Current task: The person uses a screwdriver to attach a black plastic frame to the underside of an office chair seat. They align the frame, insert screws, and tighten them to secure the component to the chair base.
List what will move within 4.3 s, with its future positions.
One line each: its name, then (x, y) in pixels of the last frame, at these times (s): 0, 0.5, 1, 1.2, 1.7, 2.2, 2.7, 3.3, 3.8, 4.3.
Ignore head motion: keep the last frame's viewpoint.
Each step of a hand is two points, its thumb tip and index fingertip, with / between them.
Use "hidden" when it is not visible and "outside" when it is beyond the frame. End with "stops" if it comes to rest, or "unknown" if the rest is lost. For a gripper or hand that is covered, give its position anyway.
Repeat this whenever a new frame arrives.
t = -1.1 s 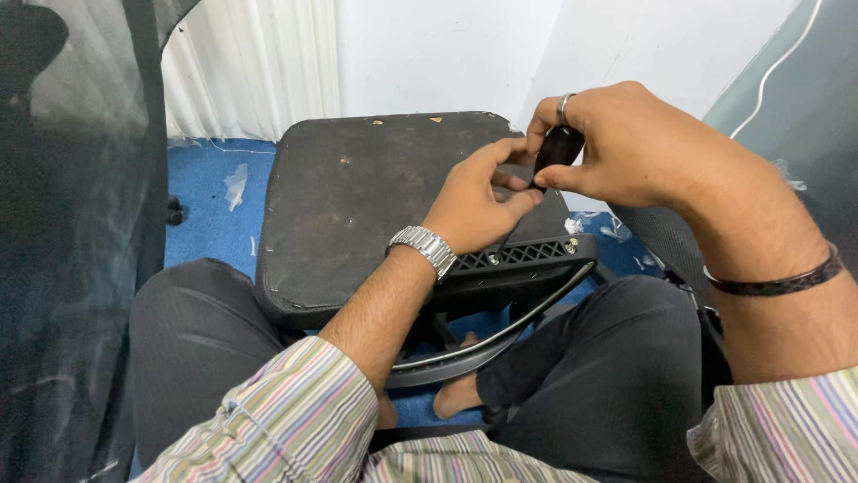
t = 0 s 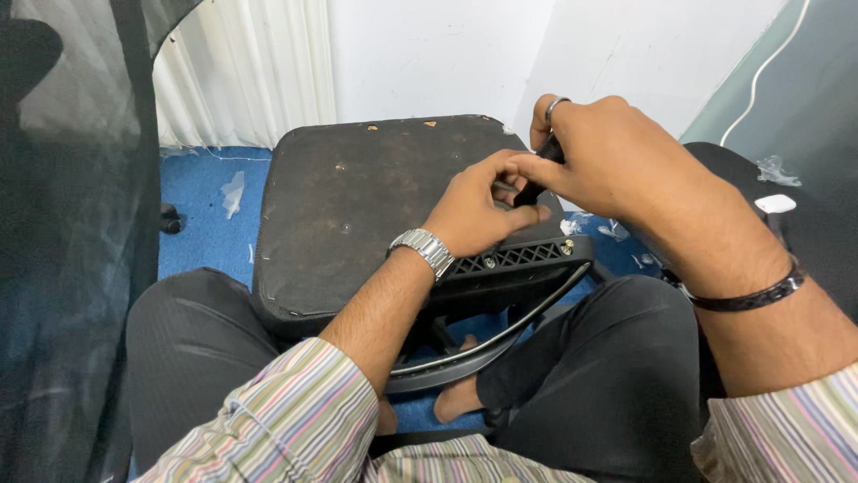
large black-handled screwdriver: (531, 190) (546, 197) (541, 195) (550, 197) (549, 183) (557, 179) (556, 181) (562, 186) (542, 182) (527, 188)
left hand: (538, 217)/(531, 171) (537, 207)/(538, 156) (513, 212)/(515, 172) (447, 226)/(447, 200) (292, 221)/(246, 209) (299, 221)/(258, 220) (304, 234)/(249, 232) (304, 236)/(245, 235) (467, 265)/(461, 235) (480, 261)/(489, 248)
right hand: (523, 170)/(548, 137) (537, 186)/(550, 148) (537, 165)/(558, 131) (560, 169)/(573, 146) (554, 158)/(560, 117) (575, 150)/(585, 119) (575, 152)/(588, 137) (586, 145)/(627, 143) (549, 129)/(583, 121) (525, 129)/(548, 124)

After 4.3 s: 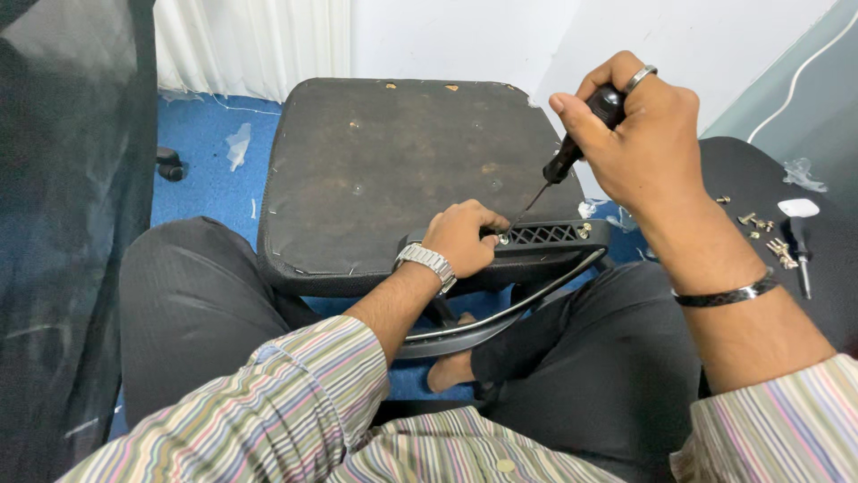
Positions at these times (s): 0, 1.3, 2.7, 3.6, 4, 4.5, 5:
large black-handled screwdriver: (559, 166) (551, 157) (566, 141) (561, 156) (543, 159) (558, 160) (568, 160)
left hand: (495, 240)/(504, 228) (558, 182)/(557, 130) (575, 165)/(568, 130) (496, 234)/(508, 228) (489, 233)/(508, 228) (487, 230)/(500, 218) (312, 188)/(267, 169)
right hand: (565, 104)/(589, 100) (556, 132)/(575, 91) (581, 89)/(602, 57) (575, 99)/(598, 60) (539, 115)/(556, 72) (547, 120)/(575, 98) (570, 135)/(592, 108)

